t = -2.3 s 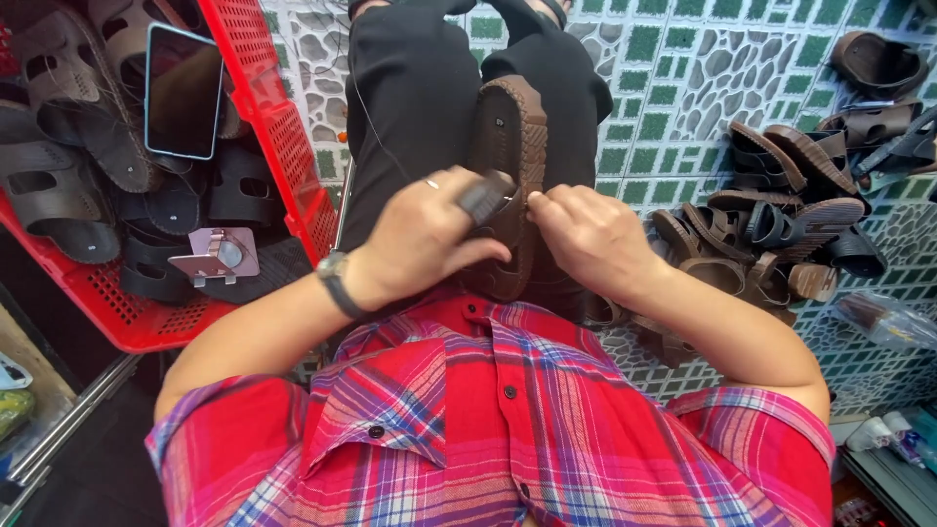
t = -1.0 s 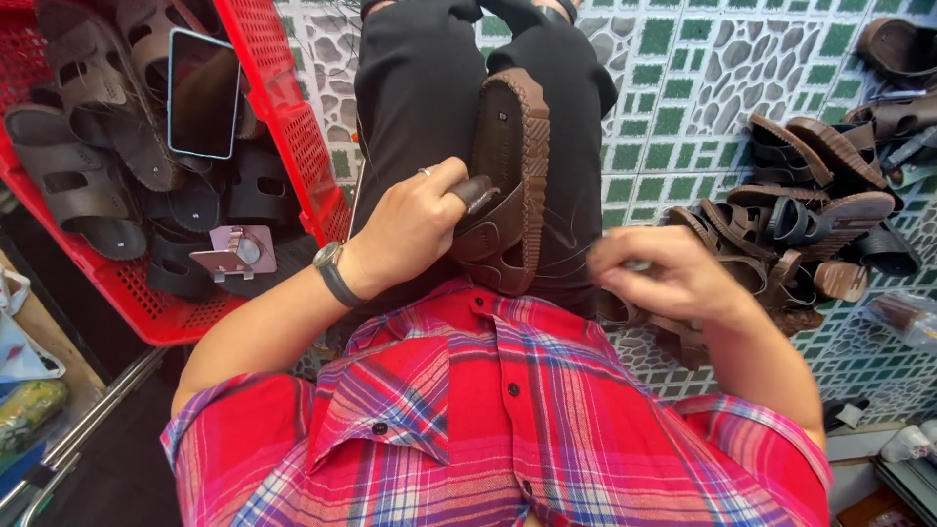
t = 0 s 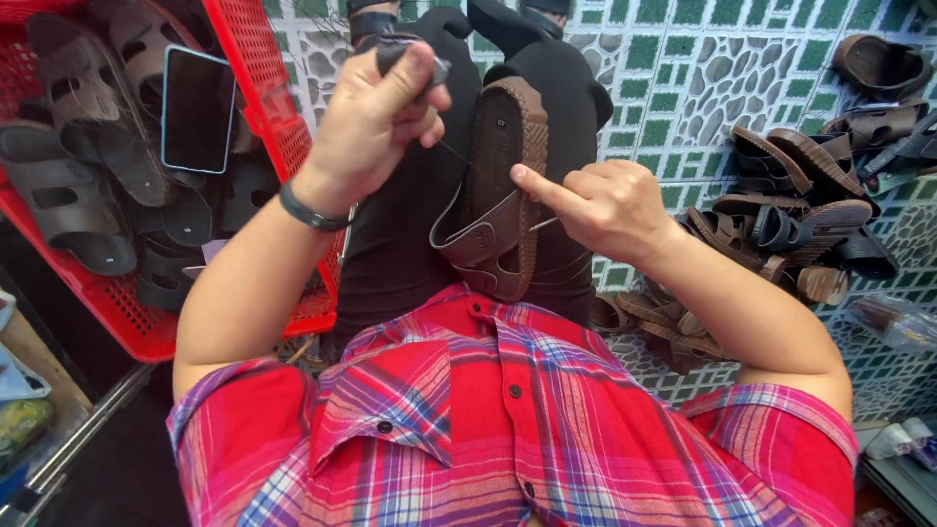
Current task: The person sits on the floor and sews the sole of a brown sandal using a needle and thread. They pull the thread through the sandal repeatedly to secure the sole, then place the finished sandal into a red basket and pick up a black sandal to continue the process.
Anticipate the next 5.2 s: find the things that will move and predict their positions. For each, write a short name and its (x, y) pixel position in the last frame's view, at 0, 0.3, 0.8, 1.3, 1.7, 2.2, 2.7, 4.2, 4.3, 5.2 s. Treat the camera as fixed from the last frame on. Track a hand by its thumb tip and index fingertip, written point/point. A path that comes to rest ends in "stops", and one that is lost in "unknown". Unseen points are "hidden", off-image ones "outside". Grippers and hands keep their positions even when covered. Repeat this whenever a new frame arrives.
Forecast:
brown sandal: (504, 190) (504, 192) (505, 191) (508, 195) (501, 192) (501, 192) (507, 188) (510, 191) (512, 191) (565, 173)
wooden-handled sewing awl: (550, 222) (580, 213) (532, 204) (593, 229) (694, 227) (820, 225) (547, 236) (538, 203) (542, 203) (659, 231)
thin sewing thread: (460, 155) (391, 95) (349, 130) (369, 174) (561, 209) (435, 188) (561, 276) hidden hidden (410, 213)
left hand: (419, 39)/(450, 92) (482, 182)/(473, 143) (483, 229)/(435, 226) (485, 214)/(492, 178) (415, 205)/(459, 175) (225, 147)/(223, 143) (501, 213)/(505, 239) (508, 205)/(499, 197) (501, 217)/(494, 209) (579, 257)/(558, 196)
right hand: (547, 187)/(520, 173) (563, 217)/(534, 201) (536, 215)/(535, 203) (578, 245)/(543, 208) (520, 294)/(507, 287) (924, 201)/(916, 227) (544, 196)/(526, 194) (537, 211)/(530, 191) (548, 214)/(535, 194) (619, 226)/(629, 207)

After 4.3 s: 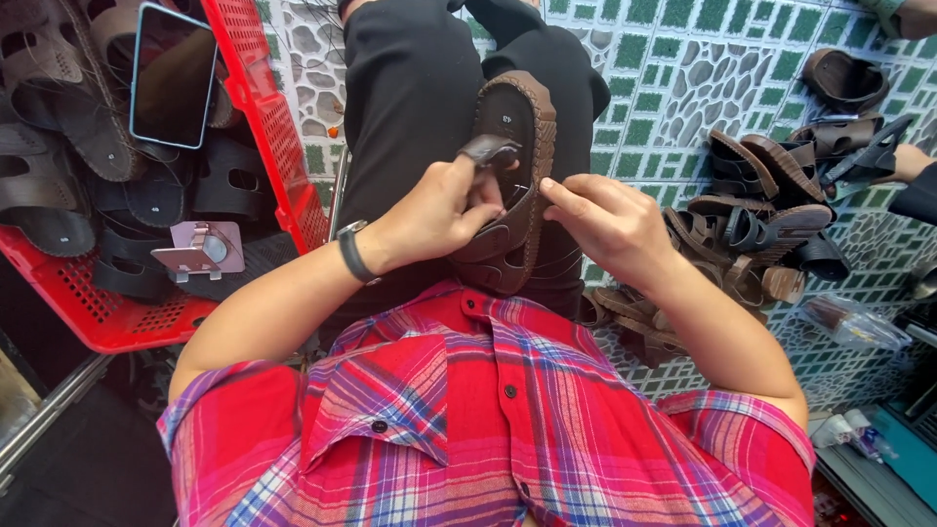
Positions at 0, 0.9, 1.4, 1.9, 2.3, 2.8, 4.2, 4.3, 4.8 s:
brown sandal: (515, 181) (570, 165) (571, 168) (567, 167) (526, 184) (491, 190) stops
wooden-handled sewing awl: (548, 195) (657, 227) (639, 240) (700, 279) (668, 275) (625, 274) (740, 189) (717, 190) (559, 201)
thin sewing thread: hidden (405, 201) (404, 203) (405, 201) (582, 249) hidden (553, 162) (567, 165) (605, 164)
left hand: (505, 208)/(498, 199) (581, 250)/(564, 188) (580, 244)/(564, 193) (579, 238)/(555, 192) (534, 225)/(532, 174) (468, 192)/(501, 148) (429, 129)/(413, 102) (430, 127)/(415, 82) (508, 140)/(513, 116)
right hand: (552, 205)/(541, 185) (617, 221)/(628, 202) (609, 237)/(607, 233) (664, 274)/(661, 263) (628, 266)/(626, 254) (588, 280)/(579, 270) (734, 189)/(754, 156) (709, 163)/(716, 133) (541, 186)/(545, 172)

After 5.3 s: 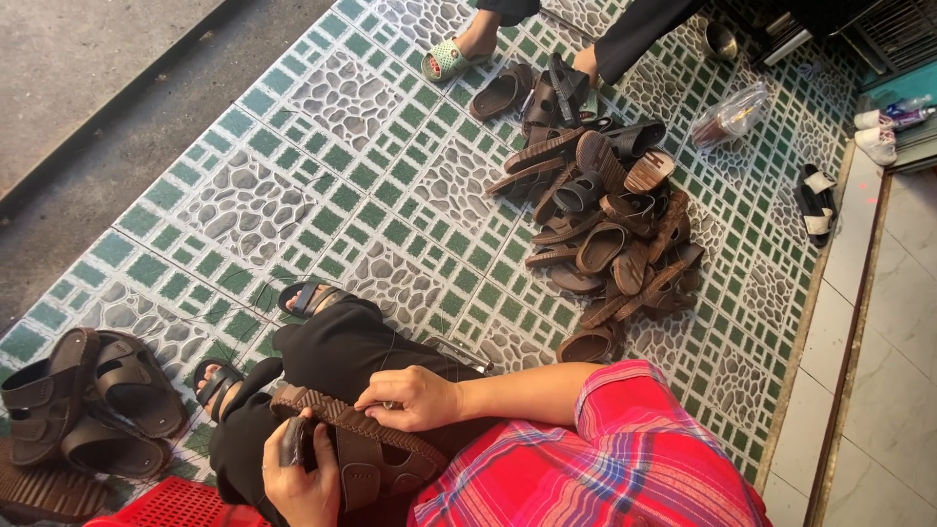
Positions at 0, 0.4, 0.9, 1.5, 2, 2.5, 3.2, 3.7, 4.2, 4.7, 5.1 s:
brown sandal: (359, 445) (356, 444) (367, 431) (359, 439) (347, 448) (339, 431) (353, 416) (361, 411) (337, 428) stops
wooden-handled sewing awl: (389, 405) (386, 402) (386, 386) (358, 413) (350, 424) (354, 406) (354, 408) (349, 412) (375, 381) (402, 348) (381, 392)
thin sewing thread: (389, 351) hidden hidden hidden hidden hidden hidden (292, 522) (345, 406) (292, 481) (272, 496)
left hand: (316, 423)/(304, 415) (315, 422)/(304, 410) (342, 454)/(320, 436) (261, 475)/(274, 429) (175, 440)/(210, 443) (328, 451)/(293, 439) (348, 424)/(322, 448) (354, 431)/(345, 428) (304, 471)/(310, 472) outside (346, 439)/(314, 413)
right hand: (368, 411)/(360, 407) (366, 408)/(358, 406) (368, 395)/(349, 391) (351, 405)/(313, 415) (344, 416)/(310, 433) (369, 389)/(349, 404) (363, 400)/(358, 399) (363, 416)/(338, 410) (386, 457)/(376, 475) (395, 372)/(385, 370) (378, 398)/(398, 394)

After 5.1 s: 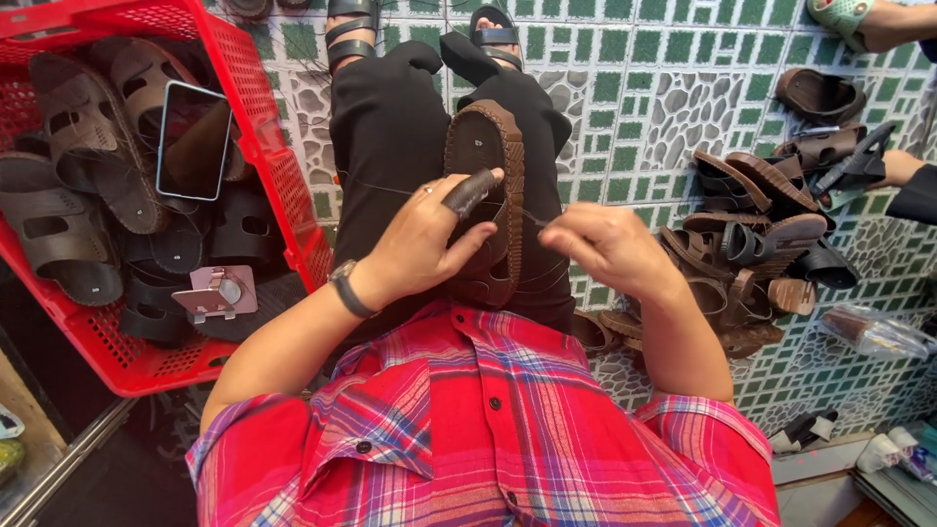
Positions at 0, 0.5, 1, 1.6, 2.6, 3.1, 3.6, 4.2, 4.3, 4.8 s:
brown sandal: (486, 202) (481, 208) (474, 211) (467, 208) (477, 203) stops
wooden-handled sewing awl: (545, 224) (542, 235) (816, 229) (515, 218) (550, 193) (503, 198) (507, 200) (551, 225) (558, 229) (620, 233)
thin sewing thread: (384, 186) (375, 206) (414, 185) hidden (380, 141) (378, 140) (369, 213) (357, 190) (357, 195) (531, 207)
left hand: (495, 228)/(497, 177) (483, 223)/(498, 189) (239, 116)/(239, 129) (438, 175)/(464, 207) (473, 218)/(453, 201) (489, 202)/(449, 204) (476, 220)/(468, 202) (478, 222)/(477, 189) (481, 222)/(478, 184) (430, 203)/(446, 185)
right hand: (545, 228)/(547, 240) (535, 237)/(523, 202) (926, 205)/(905, 234) (511, 194)/(485, 172) (538, 198)/(505, 182) (516, 206)/(509, 193) (519, 211)/(507, 192) (507, 264)/(495, 269) (521, 226)/(519, 222) (584, 227)/(589, 219)

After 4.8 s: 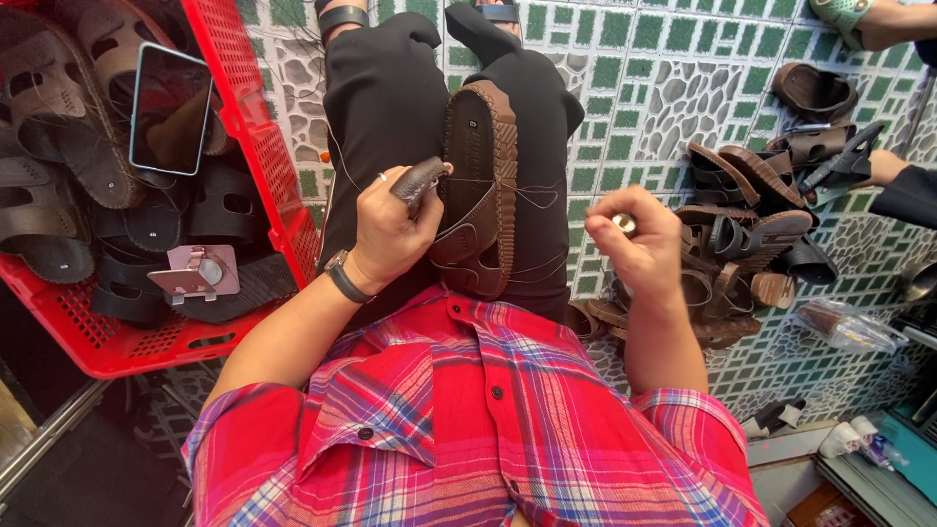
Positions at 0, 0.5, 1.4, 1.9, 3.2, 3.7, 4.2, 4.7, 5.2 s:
brown sandal: (479, 190) (486, 174) (497, 180) (496, 181) (469, 186) (470, 179) (472, 180) (461, 170) (479, 178)
wooden-handled sewing awl: (624, 224) (640, 231) (668, 244) (668, 253) (510, 195) (540, 183) (539, 164) (508, 173) (553, 180)
thin sewing thread: (534, 193) (366, 196) (387, 195) (380, 196) (401, 60) (416, 137) (364, 99) (346, 92) (376, 107)
left hand: (429, 186)/(447, 168) (510, 251)/(497, 250) (528, 240)/(519, 254) (537, 245)/(518, 240) (447, 80)/(455, 100) (372, 86)/(373, 79) (474, 192)/(456, 165) (463, 173)/(481, 148) (495, 185)/(492, 162)
right hand: (588, 217)/(592, 208) (547, 231)/(534, 243) (625, 245)/(622, 228) (621, 245)/(617, 230) (520, 152)/(477, 143) (553, 191)/(535, 169) (543, 172)/(503, 158) (507, 183)/(503, 160) (555, 196)/(513, 165)

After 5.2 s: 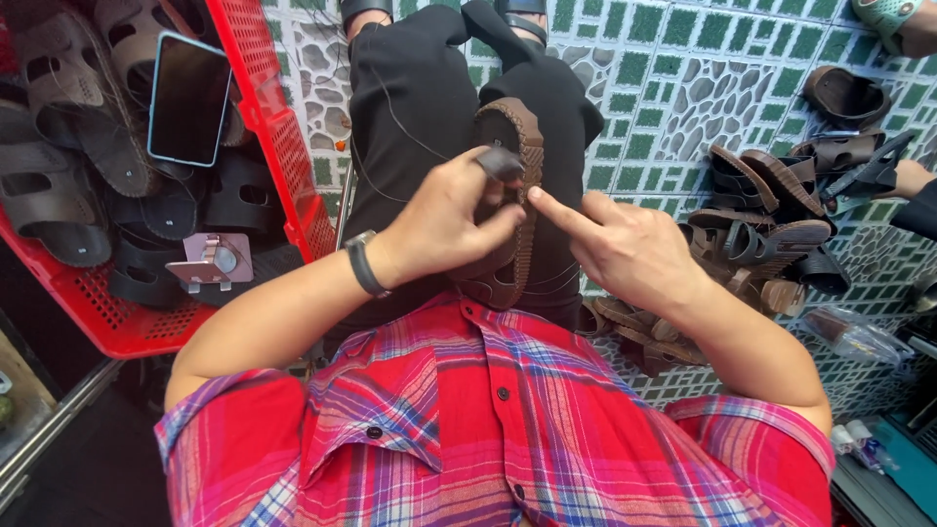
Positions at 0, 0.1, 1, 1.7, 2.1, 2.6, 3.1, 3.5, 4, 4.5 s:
wooden-handled sewing awl: (577, 209) (633, 214) (863, 257) (542, 214) (564, 225) (567, 190) (526, 188) (536, 194) (546, 189) (573, 196)
thin sewing thread: (403, 129) (429, 151) (455, 171) (473, 117) (423, 133) (373, 150) (378, 151) (371, 162) (381, 161) (365, 144)
left hand: (517, 210)/(516, 188) (517, 218)/(524, 171) (393, 140)/(386, 145) (503, 90)/(511, 114) (513, 210)/(521, 192) (482, 207)/(487, 163) (529, 210)/(507, 161) (498, 225)/(518, 210) (486, 172)/(481, 134) (522, 209)/(508, 160)
right hand: (577, 224)/(537, 193) (635, 230)/(589, 199) (905, 238)/(882, 242) (547, 170)/(514, 160) (538, 266)/(561, 189) (571, 192)/(533, 178) (555, 192)/(534, 178) (541, 202)/(537, 181) (545, 198)/(532, 183) (585, 195)/(538, 176)

